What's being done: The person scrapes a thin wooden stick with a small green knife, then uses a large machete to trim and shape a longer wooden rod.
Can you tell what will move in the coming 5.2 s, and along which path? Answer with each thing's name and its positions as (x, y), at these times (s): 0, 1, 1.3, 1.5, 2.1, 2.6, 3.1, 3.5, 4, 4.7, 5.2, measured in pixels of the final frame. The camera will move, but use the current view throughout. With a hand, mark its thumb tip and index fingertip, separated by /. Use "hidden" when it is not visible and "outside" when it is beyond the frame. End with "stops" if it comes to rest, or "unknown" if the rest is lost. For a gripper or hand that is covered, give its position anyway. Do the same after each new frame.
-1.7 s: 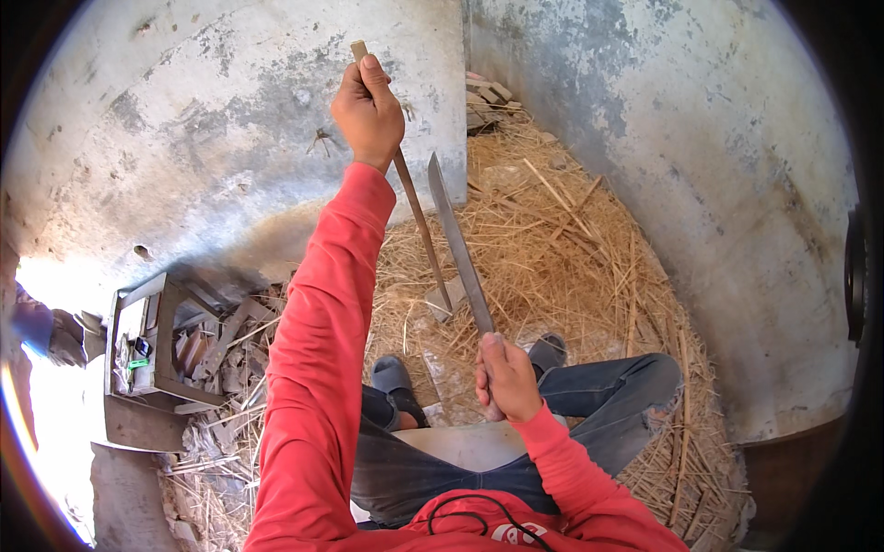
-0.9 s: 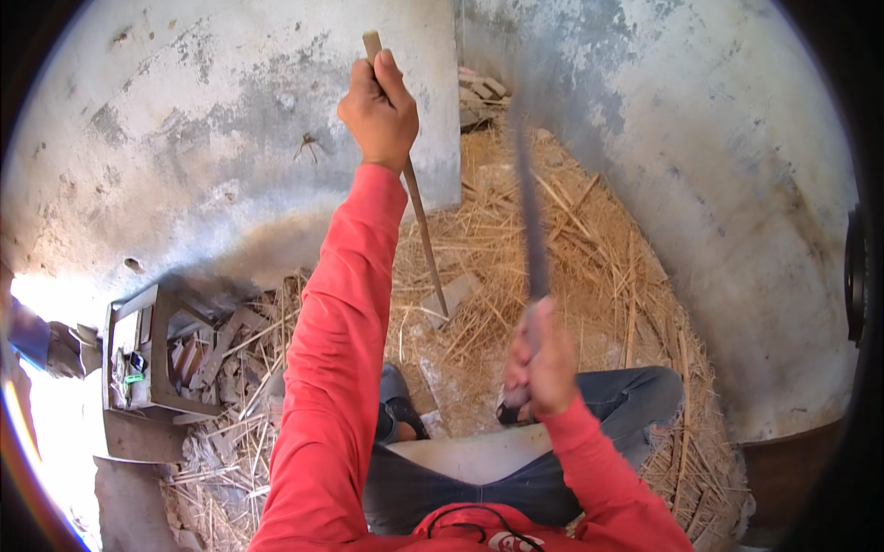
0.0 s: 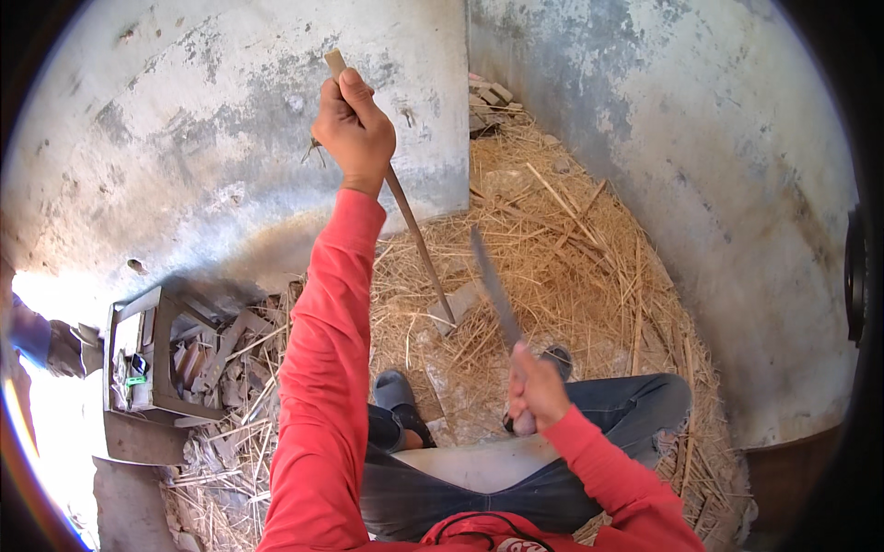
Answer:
long thin bamboo stick: (398, 193) (403, 184) (417, 184) (405, 183) (432, 167) (459, 168) (461, 178) (453, 178) (450, 182) (445, 184) (426, 181)
large machete: (504, 310) (533, 292) (549, 281) (517, 274) (586, 181) (617, 174) (590, 178) (569, 215) (500, 285) (525, 214) (481, 280)
left hand: (347, 72)/(366, 95) (352, 64)/(376, 93) (376, 62)/(391, 95) (364, 73)/(380, 106) (379, 63)/(404, 99) (426, 54)/(443, 95) (428, 58)/(439, 97) (415, 59)/(430, 95) (408, 61)/(424, 97) (408, 67)/(418, 93) (374, 72)/(388, 92)
right hand: (521, 343)/(516, 376) (553, 336)/(549, 363) (551, 323)/(539, 350) (539, 333)/(537, 359) (593, 236)/(569, 272) (620, 243)/(595, 276) (574, 246)/(555, 259) (573, 266)/(550, 288) (501, 317)/(496, 336) (512, 267)/(505, 282) (480, 314)/(486, 323)

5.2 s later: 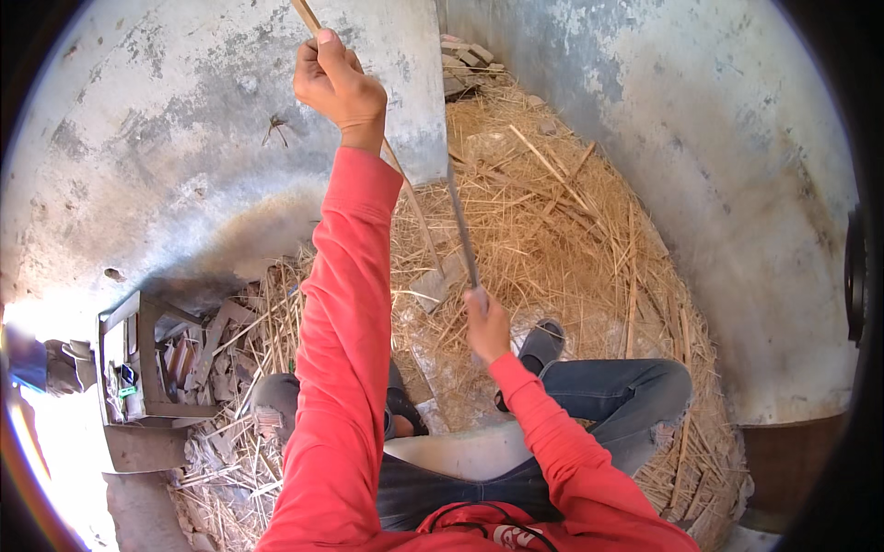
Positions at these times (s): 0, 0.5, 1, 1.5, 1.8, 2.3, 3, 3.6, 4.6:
long thin bamboo stick: (391, 153) (378, 156) (387, 139) (386, 146) (373, 156) (375, 157) (377, 161) (405, 153) (362, 167)
large machete: (468, 255) (460, 298) (469, 325) (469, 324) (469, 233) (473, 275) (491, 224) (494, 230) (484, 239)
left hand: (318, 31)/(340, 53) (314, 37)/(325, 65) (339, 25)/(353, 41) (331, 33)/(346, 50) (307, 46)/(329, 59) (314, 47)/(332, 56) (293, 35)/(323, 69) (334, 14)/(367, 61) (285, 57)/(336, 85)
right hand: (468, 294)/(475, 301) (465, 327)/(473, 336) (466, 343)/(474, 347) (466, 339)/(472, 342) (480, 260)/(475, 292) (478, 300)/(477, 320) (493, 270)/(478, 299) (486, 289)/(470, 309) (496, 296)/(483, 326)

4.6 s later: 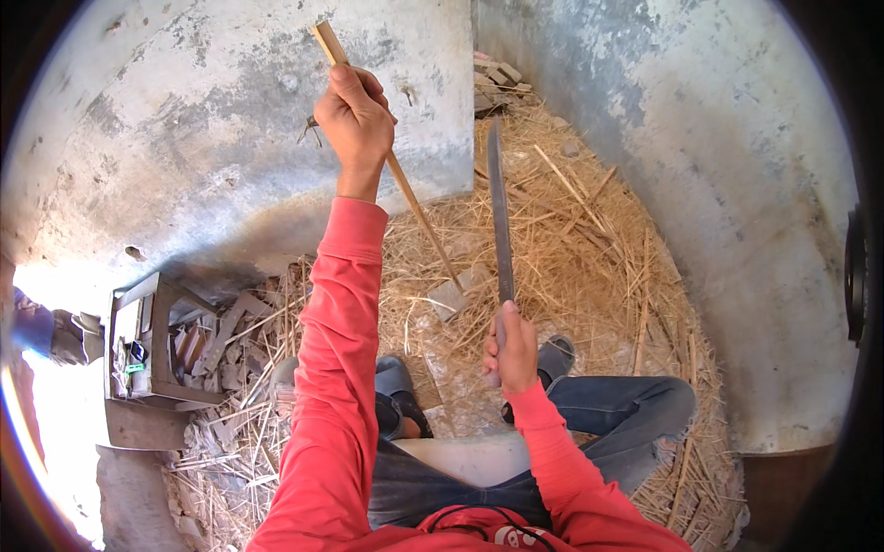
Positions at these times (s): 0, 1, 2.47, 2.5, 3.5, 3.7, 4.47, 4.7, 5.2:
long thin bamboo stick: (398, 172) (401, 178) (483, 433) (502, 439) (527, 358) (509, 334) (468, 315) (484, 334) (513, 383)
large machete: (503, 248) (498, 293) (619, 468) stops
small green utility knife: hidden hidden hidden hidden hidden hidden (585, 424) (600, 393) (547, 345)
left hand: (336, 65)/(377, 96) (334, 75)/(379, 101) (281, 521)/(293, 502) (297, 523)/(311, 504) (454, 491)/(459, 465) (449, 468)/(448, 440) (436, 425)/(440, 402) (453, 422)/(456, 399) (460, 465)/(473, 443)
right hand: (511, 303)/(497, 332) (503, 328)/(497, 355) (577, 455)/(569, 414) (553, 457)/(546, 408) (558, 426)/(568, 424) (558, 438)/(568, 434) (575, 435)/(584, 429) (584, 404)/(585, 402) (511, 368)/(507, 358)

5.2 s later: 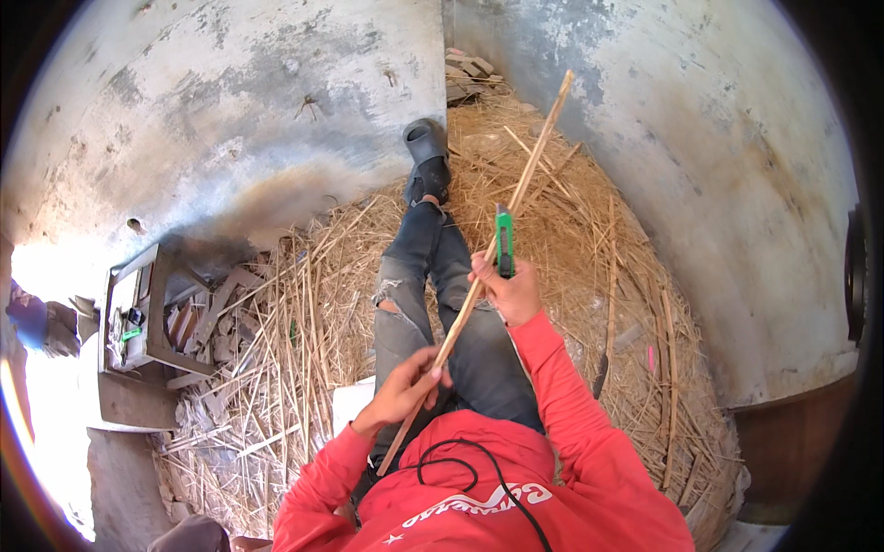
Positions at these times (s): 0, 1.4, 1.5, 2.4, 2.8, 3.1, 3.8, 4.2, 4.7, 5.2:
long thin bamboo stick: (479, 280) (450, 303) (455, 334) (445, 336) (448, 338) (445, 309) (425, 330) (409, 316) (470, 297) (466, 326)
small green utility knife: (504, 243) (489, 262) (554, 205) (502, 254) (503, 257) (456, 326) (500, 223) (599, 175) (504, 245) (507, 275)
left hand: (439, 366)/(451, 348) (431, 356)/(435, 335) (430, 386)/(435, 360) (438, 362)/(435, 343) (436, 375)/(435, 359) (427, 365)/(433, 348) (390, 400)/(401, 390) (371, 409)/(381, 393) (435, 370)/(452, 346) (449, 380)/(455, 354)
right hand: (475, 262)/(472, 260) (480, 263)/(504, 273) (560, 209)/(554, 215) (490, 255)/(506, 276) (491, 258)/(510, 283) (446, 336)/(472, 337) (495, 227)/(514, 232) (588, 171)/(591, 177) (479, 252)/(484, 271) (497, 276)/(510, 295)

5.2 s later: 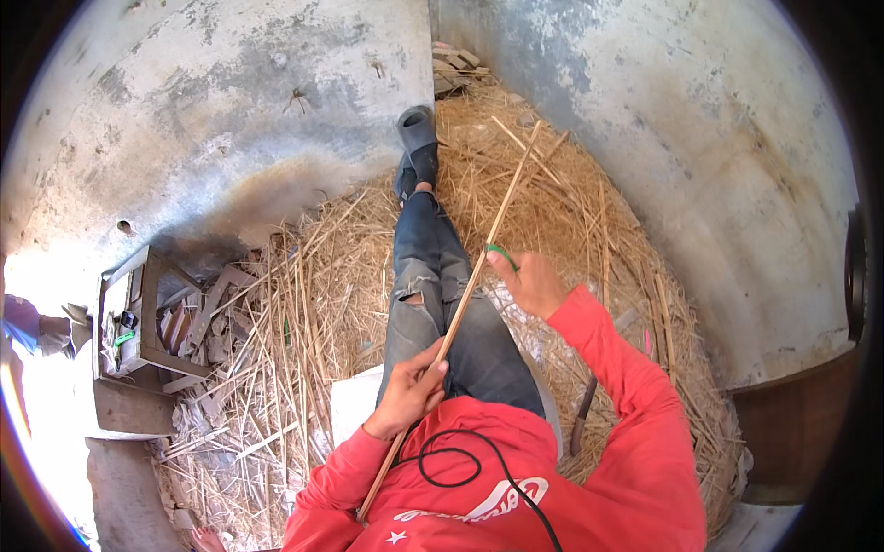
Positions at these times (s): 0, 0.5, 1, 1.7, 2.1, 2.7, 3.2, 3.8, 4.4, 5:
long thin bamboo stick: (461, 309) (439, 285) (441, 273) (437, 279) (412, 266) (404, 273) (429, 318) (399, 292) (428, 335) (413, 285)
small green utility knife: (501, 257) (445, 324) (448, 322) (443, 320) (425, 294) (444, 287) (489, 217) (509, 213) (518, 193) (426, 302)
left hand: (447, 364)/(451, 339) (426, 352)/(423, 323) (429, 334)/(427, 318) (427, 334)/(420, 316) (400, 326)/(395, 307) (399, 320)/(402, 304) (411, 362)/(407, 344) (392, 342)/(399, 325) (412, 379)/(414, 357) (403, 326)/(399, 302)
right hand: (492, 257)/(504, 278) (446, 309)/(473, 307) (439, 330)/(472, 331) (436, 331)/(464, 327) (423, 295)/(441, 282) (434, 299)/(446, 289) (477, 221)/(500, 237) (503, 218)/(516, 235) (510, 193)/(529, 223) (418, 309)/(448, 311)

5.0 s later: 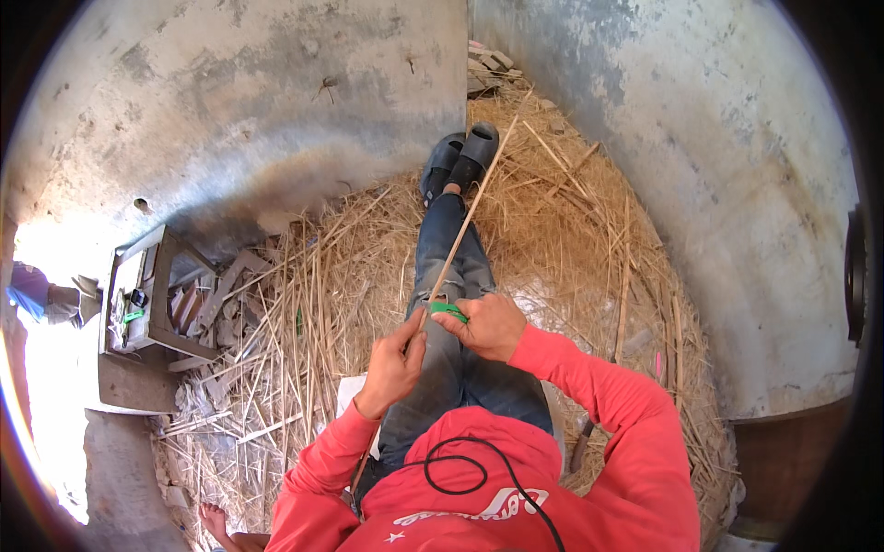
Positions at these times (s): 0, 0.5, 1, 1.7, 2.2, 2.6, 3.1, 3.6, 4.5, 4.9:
long thin bamboo stick: (435, 293) (423, 303) (403, 306) (451, 289) (435, 332) (460, 294) (462, 274) (475, 258) (446, 272) (437, 313)
small green utility knife: (447, 310) (478, 236) (484, 238) (492, 242) (648, 171) (561, 187) (526, 203) (554, 199) (482, 259) (492, 234)
left hand: (422, 334)/(420, 308) (405, 349)/(406, 322) (379, 383)/(381, 362) (438, 342)/(442, 316) (385, 412)/(392, 389) (404, 392)/(411, 368) (421, 343)/(425, 324) (361, 306)/(366, 304) (416, 339)/(420, 318) (420, 349)/(418, 330)
right hand: (439, 317)/(468, 321) (469, 235)/(492, 242) (649, 160)/(650, 180) (484, 248)/(506, 265) (637, 166)/(638, 184) (533, 192)/(530, 204) (491, 215)/(494, 226) (524, 202)/(525, 213) (478, 269)/(488, 273) (489, 241)/(501, 250)

